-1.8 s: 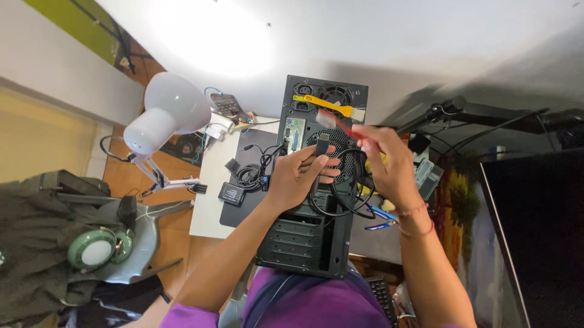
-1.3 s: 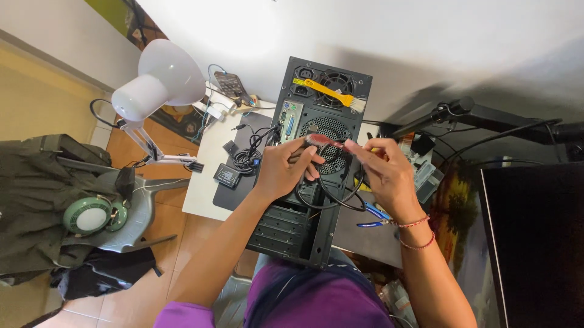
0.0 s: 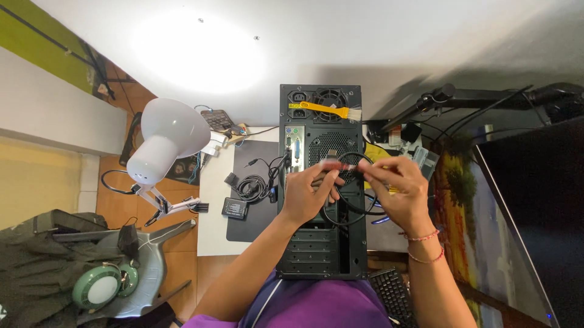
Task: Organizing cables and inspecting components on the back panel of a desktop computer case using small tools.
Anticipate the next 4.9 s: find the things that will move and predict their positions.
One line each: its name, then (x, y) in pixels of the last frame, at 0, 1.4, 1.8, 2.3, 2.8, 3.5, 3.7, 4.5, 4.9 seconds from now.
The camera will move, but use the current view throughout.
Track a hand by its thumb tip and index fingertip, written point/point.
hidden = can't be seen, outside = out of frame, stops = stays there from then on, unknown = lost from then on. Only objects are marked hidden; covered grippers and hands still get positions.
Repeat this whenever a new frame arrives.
left hand: (334, 173)/(341, 165) (334, 169)/(340, 161) (335, 169)/(343, 158) (332, 169)/(340, 154) (334, 169)/(338, 160) (333, 172)/(332, 157) (333, 173)/(330, 157) (334, 171)/(335, 164) (334, 172)/(331, 158)
right hand: (367, 175)/(365, 163) (369, 170)/(368, 158) (367, 167)/(367, 155) (367, 172)/(365, 161) (370, 170)/(370, 159) (367, 168)/(368, 154) (369, 162)/(371, 151) (363, 170)/(363, 160) (366, 164)/(370, 153)

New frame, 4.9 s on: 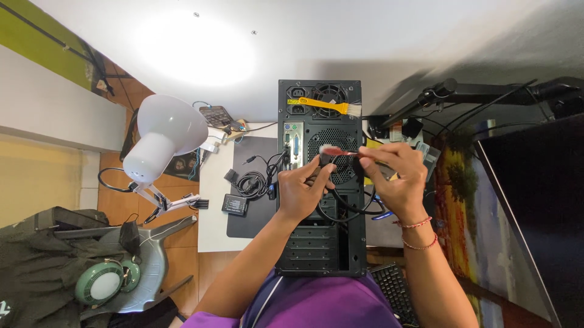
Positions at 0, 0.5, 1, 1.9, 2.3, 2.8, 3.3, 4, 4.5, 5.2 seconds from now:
left hand: (329, 168)/(327, 154) (329, 167)/(328, 153) (335, 171)/(335, 164) (329, 169)/(332, 143) (328, 169)/(334, 150) (321, 161)/(328, 156) (321, 163)/(334, 164) (323, 162)/(329, 155) (325, 164)/(326, 154) (318, 163)/(332, 161)

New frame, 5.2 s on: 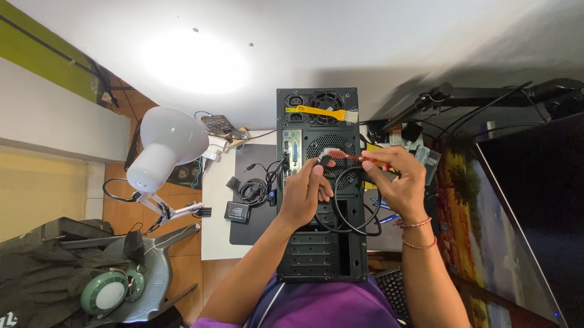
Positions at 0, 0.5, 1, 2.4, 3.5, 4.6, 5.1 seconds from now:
red toothbrush: (360, 158) (357, 160) (359, 158) (357, 156) (362, 161) (386, 162) (380, 162)
coiled black HDMI cable: (349, 200) (347, 201) (345, 201) (346, 202) (359, 174) (362, 164) (360, 162)
left hand: (318, 166)/(332, 165) (315, 165)/(335, 169) (312, 164)/(332, 165) (315, 166)/(333, 159) (330, 176)/(328, 166) (351, 172)/(340, 159) (352, 173)/(339, 163)
right hand: (365, 163)/(367, 152) (362, 165)/(363, 154) (363, 164)/(364, 154) (362, 160)/(364, 148) (372, 165)/(374, 155) (397, 165)/(399, 156) (390, 167)/(393, 158)

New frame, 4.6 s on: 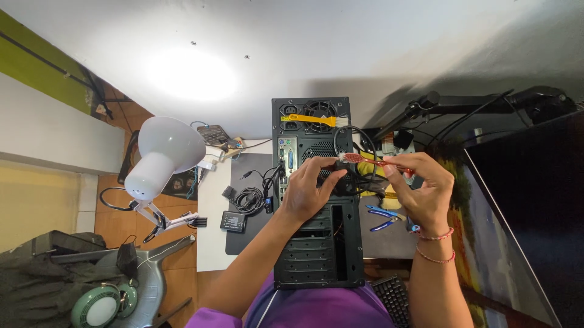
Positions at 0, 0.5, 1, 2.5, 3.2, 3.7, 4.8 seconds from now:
red toothbrush: (377, 163) (372, 163) (368, 168) (361, 170) (365, 173) (370, 173) (366, 167)
right hand: (387, 165)/(389, 157) (381, 168)/(383, 159) (373, 173)/(377, 165) (369, 173)/(372, 164) (372, 175)/(377, 166) (377, 176)/(382, 167) (376, 174)/(375, 168)

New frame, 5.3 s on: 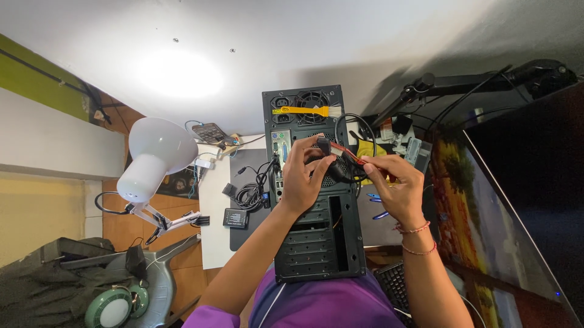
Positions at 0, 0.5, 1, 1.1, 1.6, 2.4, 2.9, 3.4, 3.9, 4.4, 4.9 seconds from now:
red toothbrush: (356, 159) (358, 159) (347, 157) (353, 151) (354, 149) (361, 151) (364, 149) (356, 150) (356, 154) (361, 155) (358, 159)
coiled black HDMI cable: (349, 155) (344, 169) (341, 177) (341, 175) (341, 177) (344, 187) stops
left hand: (331, 158)/(321, 139) (320, 152)/(314, 126) (314, 153)/(321, 138) (315, 152)/(324, 140) (316, 153)/(325, 141) (315, 152)/(330, 154) stops
right hand: (366, 165)/(366, 156) (368, 166)/(369, 156) (358, 164)/(361, 155) (363, 158)/(366, 150) (367, 157)/(370, 149) (368, 157)/(372, 150) (371, 157)/(375, 148) (367, 157)/(366, 149) (367, 156)/(364, 150) (373, 162)/(373, 155) (369, 164)/(372, 155)

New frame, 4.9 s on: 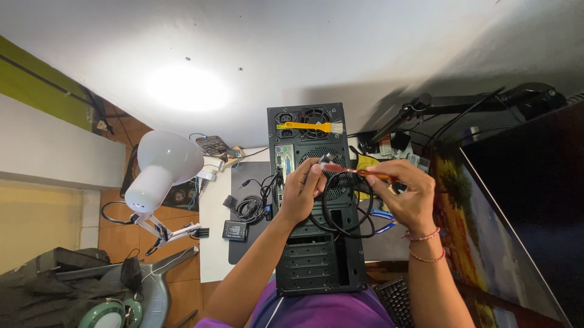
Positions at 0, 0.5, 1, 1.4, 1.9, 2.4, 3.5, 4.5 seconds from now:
red toothbrush: (358, 171) (350, 172) (344, 175) (344, 176) (343, 177) (351, 168) (355, 170) (371, 169)
coiled black HDMI cable: (343, 201) (341, 202) (340, 199) (341, 191) (341, 190) (340, 188) (344, 189) (352, 184)
left hand: (317, 165)/(330, 168) (316, 166)/(332, 162) (297, 157)/(325, 159) (295, 157)/(328, 154) (290, 157)/(329, 149) (285, 158)/(326, 146) (305, 161)/(328, 146) (347, 171)/(338, 168)
right hand: (369, 176)/(372, 167) (360, 177)/(362, 168) (352, 180)/(354, 171) (354, 180)/(355, 171) (353, 181)/(353, 172) (364, 171)/(365, 166) (365, 174)/(368, 166) (388, 177)/(391, 170)

